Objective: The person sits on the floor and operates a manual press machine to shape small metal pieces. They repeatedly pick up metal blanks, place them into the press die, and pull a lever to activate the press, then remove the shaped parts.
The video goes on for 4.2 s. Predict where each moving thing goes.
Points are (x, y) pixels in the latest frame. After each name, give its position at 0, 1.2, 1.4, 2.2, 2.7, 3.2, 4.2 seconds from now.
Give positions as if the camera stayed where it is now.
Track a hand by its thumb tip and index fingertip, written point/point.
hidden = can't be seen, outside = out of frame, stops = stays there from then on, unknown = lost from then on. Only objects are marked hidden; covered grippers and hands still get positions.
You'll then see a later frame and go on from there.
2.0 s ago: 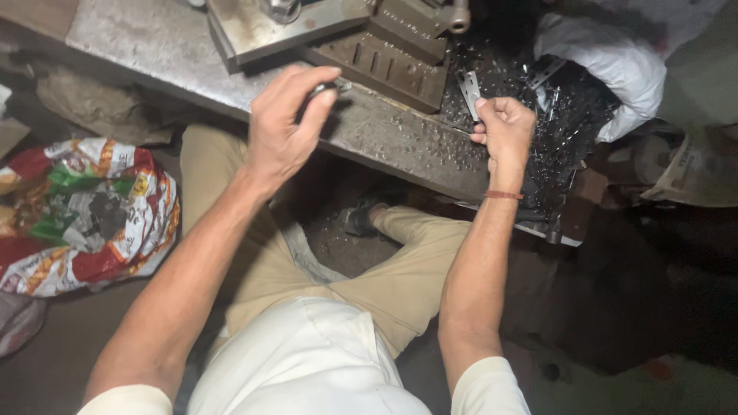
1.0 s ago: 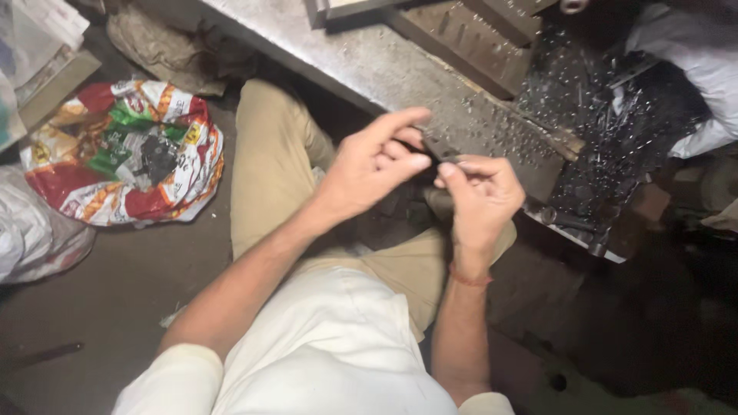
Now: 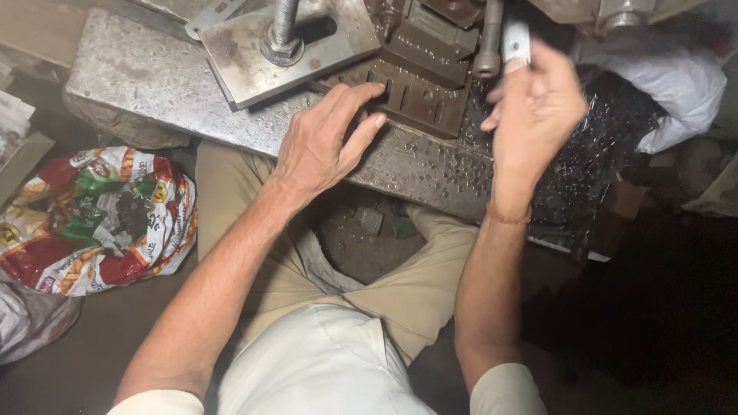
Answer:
small punched metal strip: (517, 46) (440, 36) (437, 24) (430, 17) hidden hidden hidden
small punched metal strip: hidden (422, 109) (422, 109) (422, 109) (422, 109) (403, 167) (474, 132)
left hand: (381, 122)/(376, 89) (387, 131)/(385, 86) (385, 130)/(387, 91) (385, 128)/(387, 93) (379, 124)/(384, 99) (397, 175)/(389, 144) (368, 137)/(368, 109)
right hand: (519, 57)/(519, 43) (467, 63)/(483, 68) (466, 39)/(481, 48) (455, 27)/(477, 29) (447, 125)/(464, 102) (415, 190)/(420, 183) (468, 148)/(476, 139)

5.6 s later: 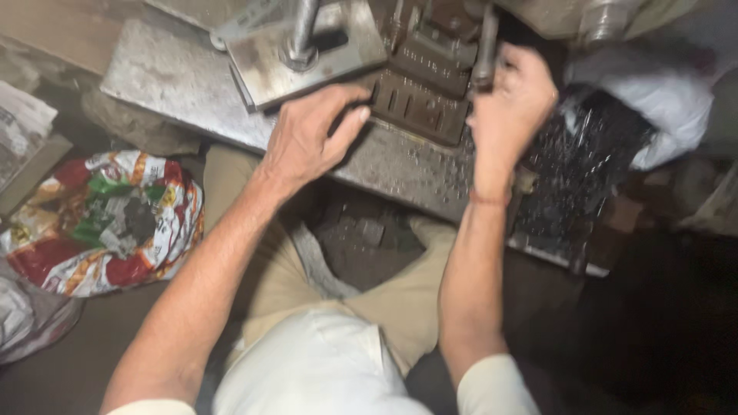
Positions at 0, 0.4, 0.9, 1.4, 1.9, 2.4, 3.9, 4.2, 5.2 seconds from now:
small punched metal strip: hidden (443, 41) (421, 86) (388, 96) (343, 158) (322, 157) hidden hidden hidden
small punched metal strip: hidden (473, 72) (464, 79) (394, 130) (384, 126) (389, 131) hidden hidden (424, 176)
left hand: (368, 113)/(364, 93) (367, 118)/(364, 99) (367, 116)/(366, 96) (365, 126)/(367, 111) (327, 156)/(326, 155) (316, 169)/(320, 154) (128, 210)/(84, 205) (212, 216)/(194, 192) (432, 178)/(432, 153)
right hand: (493, 61)/(505, 54) (479, 94)/(487, 100) (472, 91)/(479, 98) (407, 143)/(420, 113) (399, 130)/(396, 118) (394, 139)/(393, 119) (490, 180)/(498, 173) (507, 152)/(518, 143) (440, 196)/(454, 182)

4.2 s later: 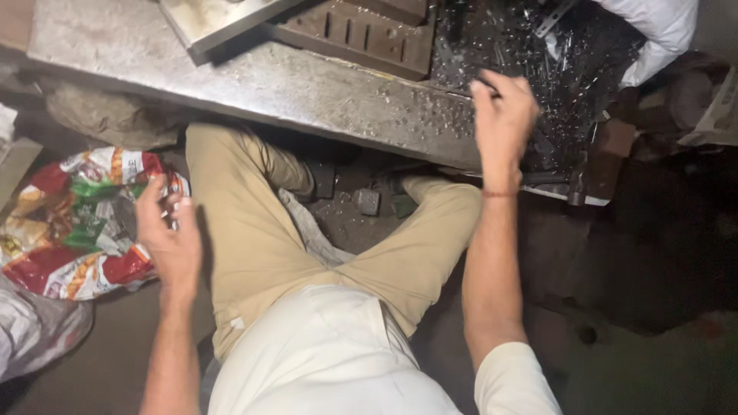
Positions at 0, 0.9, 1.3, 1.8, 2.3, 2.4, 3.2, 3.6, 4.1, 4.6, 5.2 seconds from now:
small punched metal strip: hidden (388, 118) (397, 64) outside outside outside hidden hidden hidden hidden hidden
left hand: (184, 204)/(161, 181) (394, 117)/(390, 91) (360, 93)/(337, 39) (340, 84)/(333, 42) (337, 82)/(332, 41) (336, 82)/(331, 41) (345, 89)/(349, 64) (345, 89)/(348, 63) (343, 91)/(347, 66) (342, 98)/(346, 71) (346, 96)/(340, 71)
right hand: (477, 85)/(487, 73) (408, 137)/(420, 120) (424, 87)/(437, 78) outside outside outside (510, 26)/(538, 8) (458, 48)/(478, 22) (486, 22)/(488, 10) (447, 40)/(469, 40) (449, 88)/(451, 90)

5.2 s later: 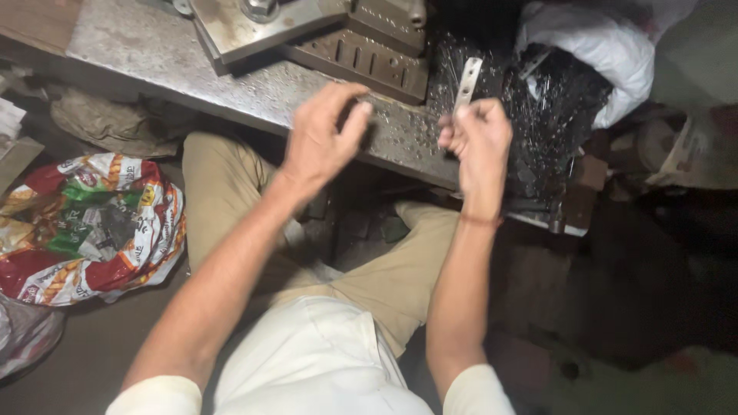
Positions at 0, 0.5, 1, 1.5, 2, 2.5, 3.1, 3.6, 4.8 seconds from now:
small punched metal strip: hidden hidden (372, 53) (372, 53) (372, 53) (372, 53) (372, 53) (372, 53) (161, 207)
small punched metal strip: (467, 85) (401, 106) outside outside (373, 29) outside outside outside hidden
left hand: (372, 110)/(369, 88) (404, 116)/(402, 95) (344, 62)/(339, 45) (341, 59)/(337, 44) (356, 79)/(356, 58) (356, 78)/(351, 40) (354, 76)/(350, 44) (353, 75)/(350, 43) (158, 217)/(152, 209)
right hand: (460, 112)/(461, 114) (409, 141)/(414, 136) (458, 22)/outside (445, 30)/(454, 30) (389, 99)/(392, 83) (437, 39)/(448, 38) outside (422, 0)/(442, 9) (459, 91)/(469, 89)

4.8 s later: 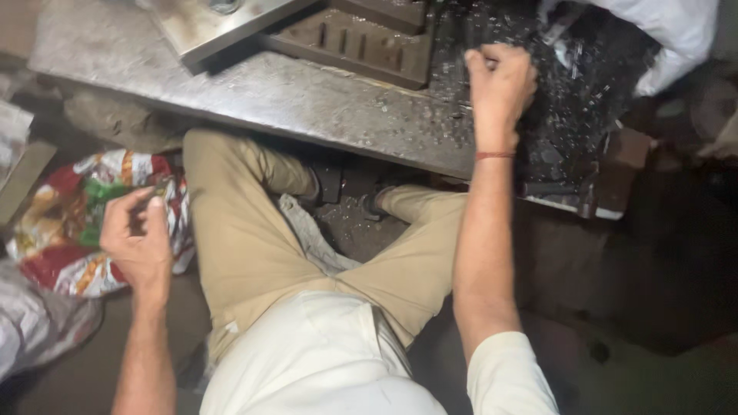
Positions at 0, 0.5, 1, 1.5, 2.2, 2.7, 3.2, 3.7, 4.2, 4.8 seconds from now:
small punched metal strip: (159, 191) (109, 216) hidden hidden hidden hidden hidden hidden hidden hidden
small punched metal strip: hidden hidden (371, 155) (418, 114) (443, 24) outside (401, 16) (354, 72) outside outside
left hand: (158, 200)/(152, 193) (113, 224)/(97, 223) (333, 168)/(331, 134) (354, 111)/(348, 97) (306, 27)/(297, 16) (303, 37)/(294, 26) (316, 60)/(306, 15) (318, 79)/(327, 49) (315, 61)/(312, 29) (316, 57)/(312, 27)
right hand: (474, 53)/(487, 50) (537, 42)/(541, 45) (381, 174)/(393, 161) (421, 143)/(429, 131) outside outside (407, 67)/(411, 52) (384, 83)/(394, 74) outside outside

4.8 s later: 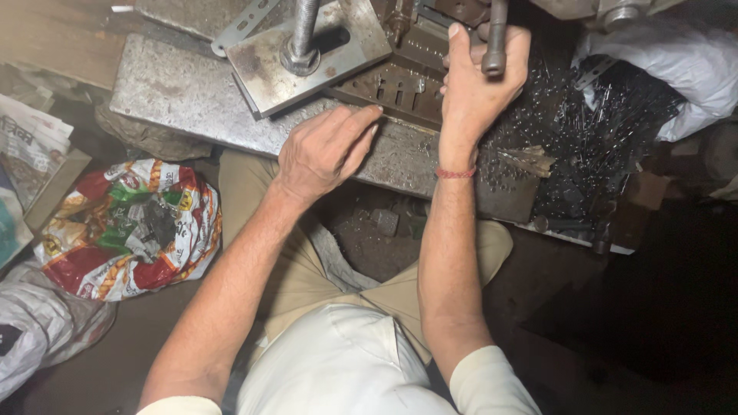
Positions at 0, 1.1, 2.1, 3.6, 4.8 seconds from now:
small punched metal strip: (441, 17) hidden hidden (397, 35) hidden
small punched metal strip: hidden (495, 120) (369, 219) (382, 170) (421, 102)
left hand: (371, 131)/(373, 110) (352, 170)/(359, 160) (338, 233)/(332, 203) (364, 162)/(370, 142) (367, 145)/(361, 103)
right hand: (456, 27)/(480, 33) (488, 137)/(498, 130) (388, 234)/(387, 230) (383, 177)/(386, 158) (440, 122)/(454, 112)

